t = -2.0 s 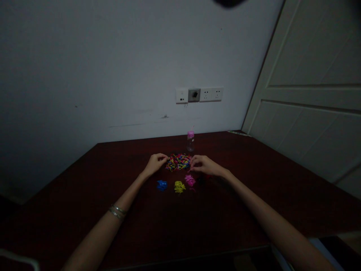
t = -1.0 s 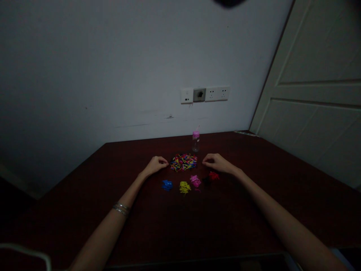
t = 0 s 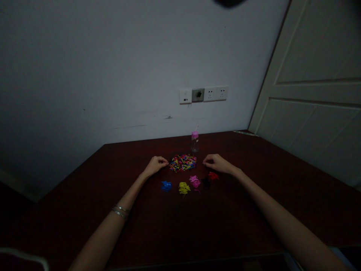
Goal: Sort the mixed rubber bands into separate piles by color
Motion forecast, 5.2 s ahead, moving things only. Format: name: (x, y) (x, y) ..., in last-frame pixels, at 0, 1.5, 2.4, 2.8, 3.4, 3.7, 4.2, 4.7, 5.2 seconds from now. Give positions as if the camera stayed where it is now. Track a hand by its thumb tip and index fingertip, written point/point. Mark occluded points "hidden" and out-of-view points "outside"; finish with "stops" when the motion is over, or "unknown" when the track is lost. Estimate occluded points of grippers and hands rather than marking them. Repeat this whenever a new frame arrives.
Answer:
black rubber band: (169, 163) (203, 169) (204, 176) hidden hidden hidden hidden hidden hidden
pink rubber band: hidden hidden hidden (169, 168) (170, 169) (170, 168) (181, 169) (192, 179) hidden
left hand: (168, 164)/(168, 164) (171, 158)/(171, 161) (166, 158)/(166, 160) (167, 168)/(168, 168) (169, 169)/(171, 169) (168, 168)/(171, 168) (178, 168)/(180, 169) (189, 178)/(193, 180) (173, 158)/(173, 160)
right hand: (205, 164)/(203, 164) (205, 169)/(204, 169) (207, 175)/(204, 174) (204, 168)/(202, 169) (204, 169)/(203, 171) (204, 170)/(204, 171) (206, 168)/(205, 169) (208, 167)/(207, 169) (207, 157)/(205, 158)

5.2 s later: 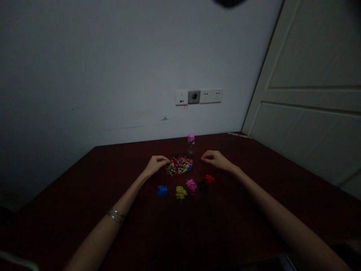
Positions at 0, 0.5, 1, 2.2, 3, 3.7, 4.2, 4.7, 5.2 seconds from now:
pink rubber band: hidden (191, 159) (192, 161) (192, 180) hidden hidden hidden hidden hidden
black rubber band: hidden hidden hidden hidden (165, 166) (164, 165) (163, 160) (184, 168) (190, 171)
left hand: (169, 161)/(169, 163) (159, 160)/(160, 161) (159, 162)/(160, 162) (159, 163)/(160, 164) (163, 165)/(163, 164) (163, 166)/(165, 166) (161, 160)/(163, 161) (183, 168)/(185, 171) (187, 172)/(189, 174)
right hand: (203, 160)/(201, 160) (194, 160)/(191, 160) (193, 161)/(192, 161) (192, 180)/(193, 181) (196, 174)/(194, 175) (197, 172)/(195, 174) (197, 171)/(196, 173) (195, 171)/(191, 166) (194, 173)/(192, 173)

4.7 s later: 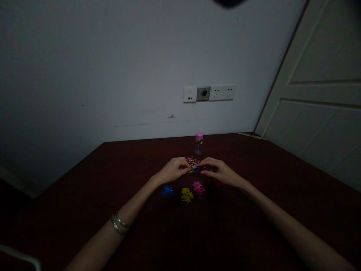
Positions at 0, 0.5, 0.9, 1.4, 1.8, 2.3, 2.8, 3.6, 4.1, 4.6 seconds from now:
black rubber band: (191, 169) (197, 173) (204, 172) (208, 182) hidden hidden hidden hidden hidden hidden
black rubber band: hidden hidden hidden hidden hidden (171, 164) (171, 163) (168, 162) (186, 160) (198, 170)
left hand: (190, 169)/(191, 172) (194, 173)/(196, 176) (192, 172)/(194, 171) (173, 159)/(175, 160) (168, 159)/(170, 160) (169, 163)/(170, 163) (170, 163)/(171, 163) (166, 161)/(168, 161) (185, 161)/(186, 162) (195, 169)/(197, 171)
right hand: (203, 173)/(198, 167) (202, 176)/(199, 175) (206, 174)/(205, 174) (209, 181)/(209, 182) (209, 173)/(208, 174) (209, 170)/(208, 172) (209, 170)/(208, 172) (209, 171)/(209, 173) (204, 171)/(199, 167) (203, 172)/(200, 170)

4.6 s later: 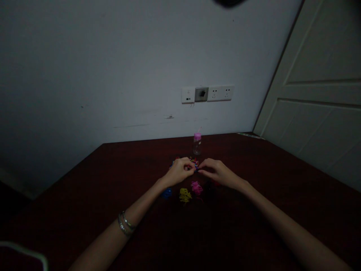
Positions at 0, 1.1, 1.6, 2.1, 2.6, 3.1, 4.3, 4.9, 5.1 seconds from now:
black rubber band: (196, 170) (204, 181) hidden hidden hidden hidden hidden hidden hidden
black rubber band: hidden hidden hidden (173, 170) (174, 176) (174, 175) (178, 165) (188, 176) (189, 177)
left hand: (193, 169)/(196, 171) (167, 158)/(168, 159) (167, 159)/(169, 159) (171, 169)/(173, 170) (172, 176)/(173, 177) (172, 176)/(174, 178) (178, 167)/(177, 168) (188, 177)/(187, 178) (188, 177)/(187, 179)
right hand: (201, 173)/(198, 170) (206, 181)/(204, 181) (206, 177)/(204, 177) (208, 170)/(207, 172) (208, 171)/(207, 173) (208, 171)/(207, 174) (194, 175)/(190, 167) (187, 183)/(186, 180) (188, 182)/(187, 181)

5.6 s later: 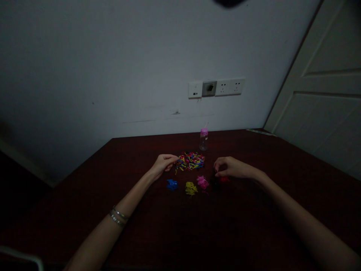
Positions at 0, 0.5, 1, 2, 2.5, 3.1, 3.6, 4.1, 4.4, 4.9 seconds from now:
yellow rubber band: (176, 172) (176, 172) (176, 171) (178, 171) (189, 189) hidden hidden hidden hidden hidden
black rubber band: hidden hidden hidden hidden hidden hidden (205, 164) (207, 165) (210, 163) (218, 183)
left hand: (179, 159)/(179, 161) (175, 159)/(176, 160) (175, 169)/(175, 170) (174, 173)/(177, 175) (188, 191)/(190, 192) (177, 163)/(177, 165) (175, 162)/(174, 164) stops
right hand: (217, 175)/(217, 173) (217, 179)/(215, 177) (217, 172)/(214, 170) (217, 168)/(215, 169) (216, 168)/(215, 170) (212, 166)/(211, 166) (205, 166)/(206, 166) (210, 166)/(209, 167) (212, 163)/(211, 164) (223, 187)/(223, 188)

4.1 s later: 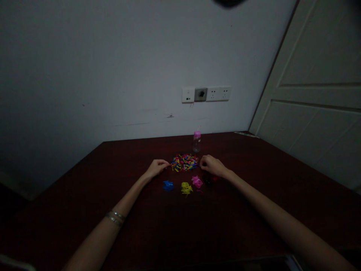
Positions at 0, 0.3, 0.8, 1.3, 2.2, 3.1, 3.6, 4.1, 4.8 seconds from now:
black rubber band: (200, 166) (203, 164) (211, 182) (211, 186) hidden hidden hidden hidden hidden
blue rubber band: hidden hidden hidden hidden (172, 169) (168, 165) (165, 183) hidden hidden
left hand: (170, 164)/(170, 166) (169, 164)/(170, 166) (169, 165)/(170, 167) (169, 166)/(170, 167) (171, 171)/(171, 171) (166, 166)/(166, 166) (164, 184)/(164, 184) (161, 170)/(161, 171) (160, 166)/(159, 167)
right hand: (203, 166)/(202, 168) (205, 164)/(204, 165) (216, 185)/(215, 187) (216, 191)/(214, 192) (210, 161)/(208, 161) (210, 163)/(208, 164) (209, 164)/(208, 165) (208, 163)/(206, 163) (196, 169)/(194, 167)

